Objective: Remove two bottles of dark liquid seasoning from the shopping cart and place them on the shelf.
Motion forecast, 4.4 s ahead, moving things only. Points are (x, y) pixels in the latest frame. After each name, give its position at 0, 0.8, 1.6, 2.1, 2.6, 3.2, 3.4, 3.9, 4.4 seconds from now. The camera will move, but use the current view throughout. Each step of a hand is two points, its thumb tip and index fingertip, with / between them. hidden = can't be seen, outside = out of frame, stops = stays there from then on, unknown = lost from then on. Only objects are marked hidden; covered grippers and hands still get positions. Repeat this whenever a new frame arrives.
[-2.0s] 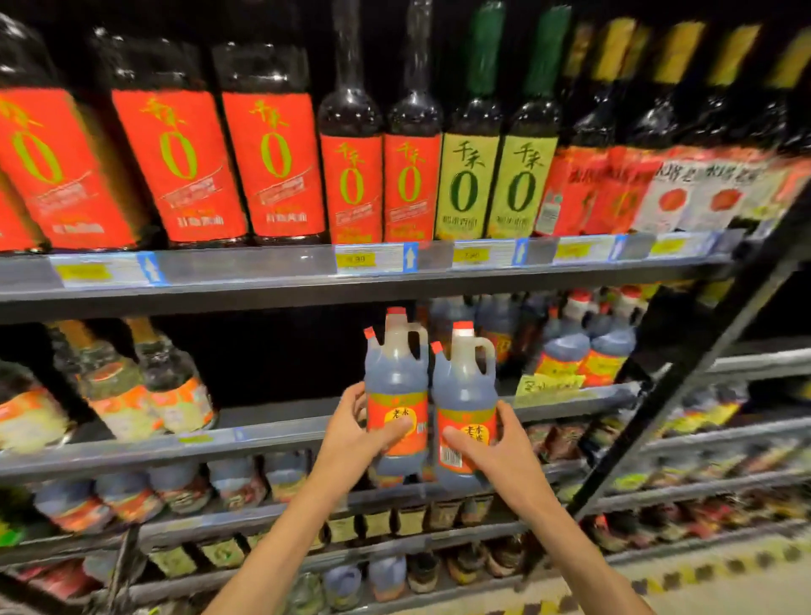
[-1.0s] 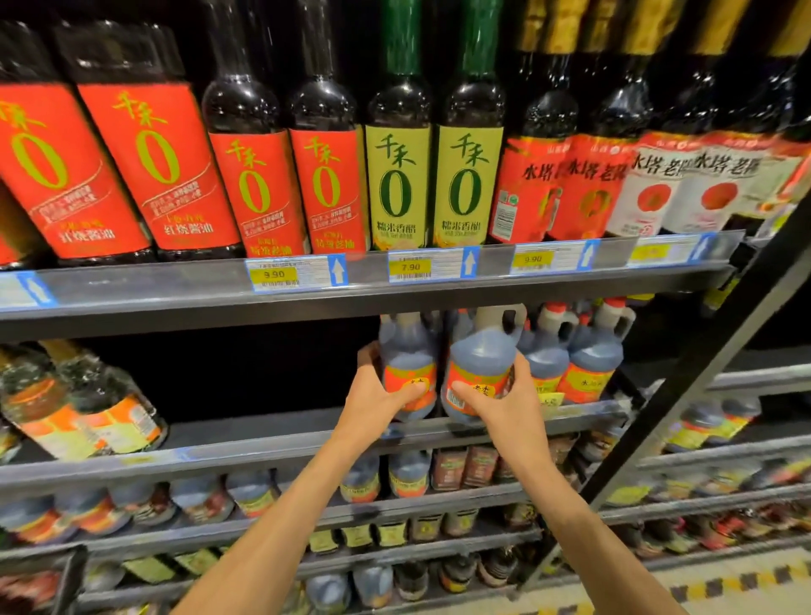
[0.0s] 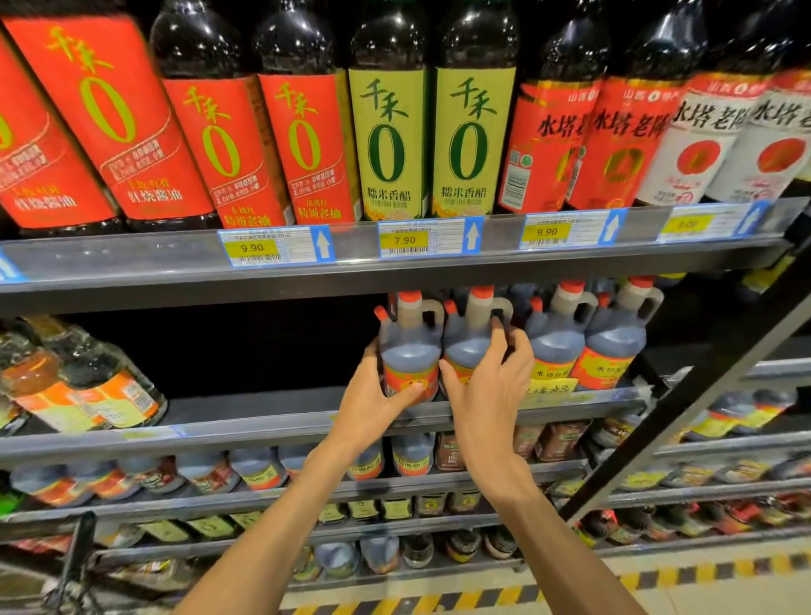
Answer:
dark seasoning jug with red cap and orange label: (411, 351) (427, 349) (428, 349) (428, 353) (421, 366) hidden hidden hidden hidden
dark seasoning jug with red cap and orange label: (473, 345) (490, 347) (489, 346) (492, 349) (484, 368) hidden hidden hidden hidden
left hand: (423, 383)/(399, 338) (440, 385)/(411, 358) (439, 387)/(412, 361) (442, 391)/(413, 356) (273, 512)/(233, 454) outside outside outside outside
right hand: (449, 364)/(500, 332) (472, 362)/(516, 334) (480, 370)/(519, 334) (476, 385)/(517, 338) (323, 520)/(327, 437) outside outside outside outside

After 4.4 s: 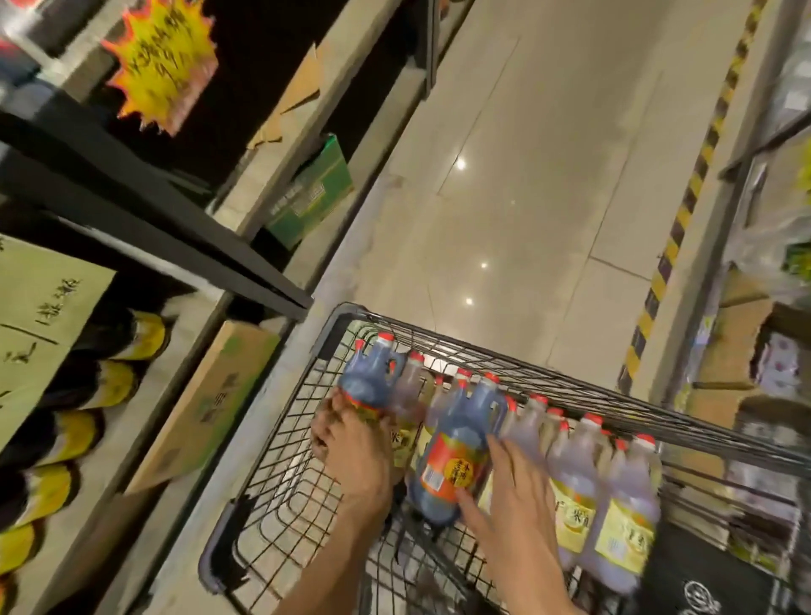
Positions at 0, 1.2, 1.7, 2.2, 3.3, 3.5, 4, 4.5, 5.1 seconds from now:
dark seasoning jug with red cap and orange label: (367, 387) (377, 407) (370, 428) (347, 426) hidden hidden hidden hidden hidden
dark seasoning jug with red cap and orange label: (456, 453) (454, 450) (447, 447) (419, 448) hidden hidden hidden hidden hidden
left hand: (388, 420)/(333, 394) (398, 443)/(347, 426) (391, 445)/(365, 425) (369, 440)/(345, 419) unknown
right hand: (450, 495)/(490, 439) (436, 443)/(488, 412) (429, 437)/(490, 409) (377, 438)/(434, 435) unknown

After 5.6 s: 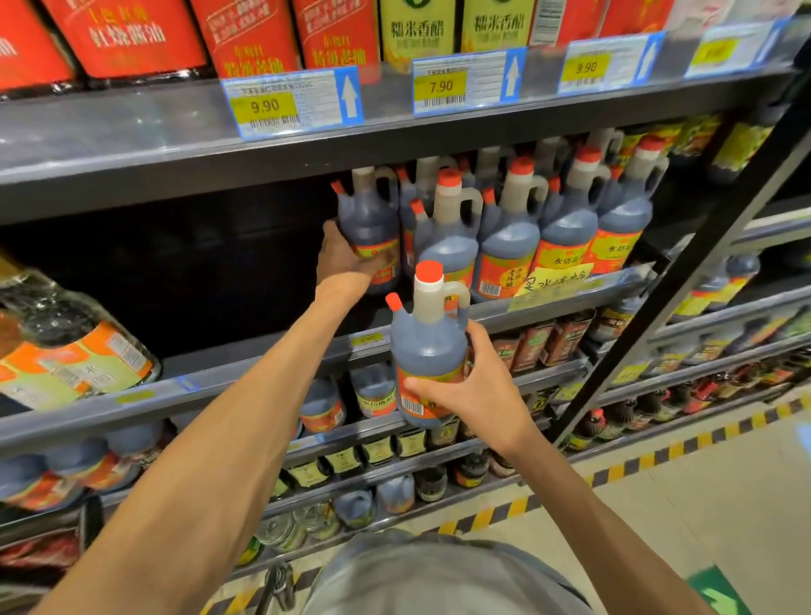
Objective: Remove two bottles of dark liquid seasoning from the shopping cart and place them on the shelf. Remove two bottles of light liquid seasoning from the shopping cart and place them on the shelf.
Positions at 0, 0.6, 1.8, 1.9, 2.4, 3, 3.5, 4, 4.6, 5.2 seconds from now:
dark seasoning jug with red cap and orange label: (371, 232) (356, 195) stops
dark seasoning jug with red cap and orange label: (430, 351) (418, 346) (382, 256) (385, 259) (383, 263) (384, 275) stops
left hand: (393, 251)/(348, 230) (368, 262)/(336, 235) (388, 209)/(376, 197) (391, 216)/(380, 204) (386, 235)/(376, 222) (328, 316)/(303, 281) outside outside outside outside
right hand: (408, 383)/(442, 318) (396, 381)/(431, 308) (407, 340)/(431, 270) (410, 349)/(429, 279) (409, 367)/(414, 300) (392, 409)/(380, 340) outside/(88, 563) outside outside outside

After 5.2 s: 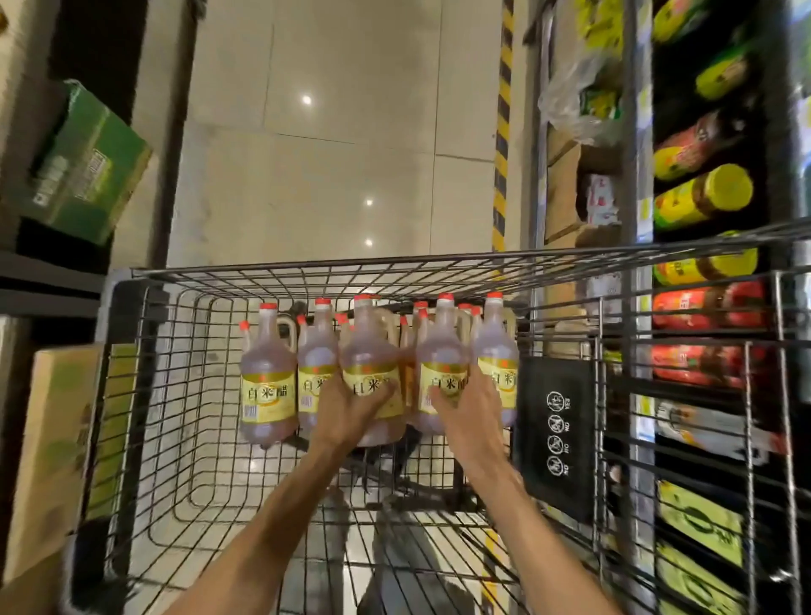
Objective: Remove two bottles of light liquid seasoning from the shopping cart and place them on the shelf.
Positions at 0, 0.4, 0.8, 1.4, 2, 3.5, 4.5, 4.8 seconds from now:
pale vinegar jug with red cap and yellow label: (371, 374) (308, 387) (304, 401) outside hidden hidden hidden hidden
pale vinegar jug with red cap and yellow label: (442, 368) (421, 366) (421, 375) outside hidden hidden hidden hidden
left hand: (395, 383)/(381, 380) (337, 400)/(321, 382) (335, 425)/(309, 396) outside/(448, 517) unknown
right hand: (431, 388)/(459, 355) (393, 365)/(408, 373) (388, 384)/(415, 365) outside/(698, 587) unknown

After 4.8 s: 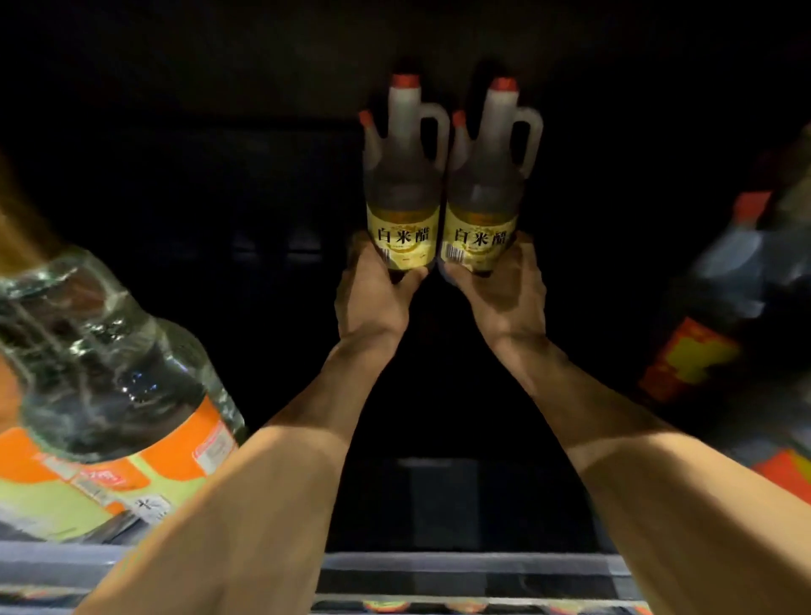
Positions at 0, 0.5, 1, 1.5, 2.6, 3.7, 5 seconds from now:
pale vinegar jug with red cap and yellow label: (403, 193) (402, 194) (401, 246) stops
pale vinegar jug with red cap and yellow label: (483, 197) (482, 194) (483, 246) stops
left hand: (422, 265)/(384, 240) (421, 264)/(379, 228) (424, 299)/(361, 246) (417, 563)/(376, 434) unknown
right hand: (447, 257)/(499, 232) (451, 261)/(503, 228) (446, 318)/(516, 256) (424, 544)/(469, 372) unknown

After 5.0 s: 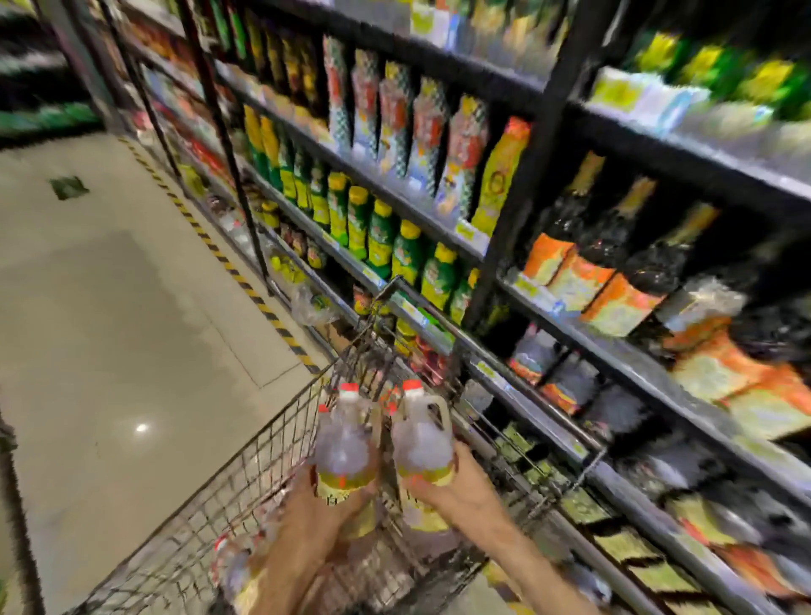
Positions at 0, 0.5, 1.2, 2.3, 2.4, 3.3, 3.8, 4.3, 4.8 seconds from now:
pale vinegar jug with red cap and yellow label: (346, 463) (625, 524) outside outside outside outside outside outside outside
pale vinegar jug with red cap and yellow label: (423, 459) (726, 563) outside outside outside outside outside outside outside
left hand: (377, 493)/(335, 466) (674, 565)/(580, 480) outside outside outside outside outside outside (568, 460)/(532, 404)
right hand: (406, 489)/(434, 457) (722, 574)/(729, 515) outside outside outside outside outside outside (602, 483)/(608, 389)

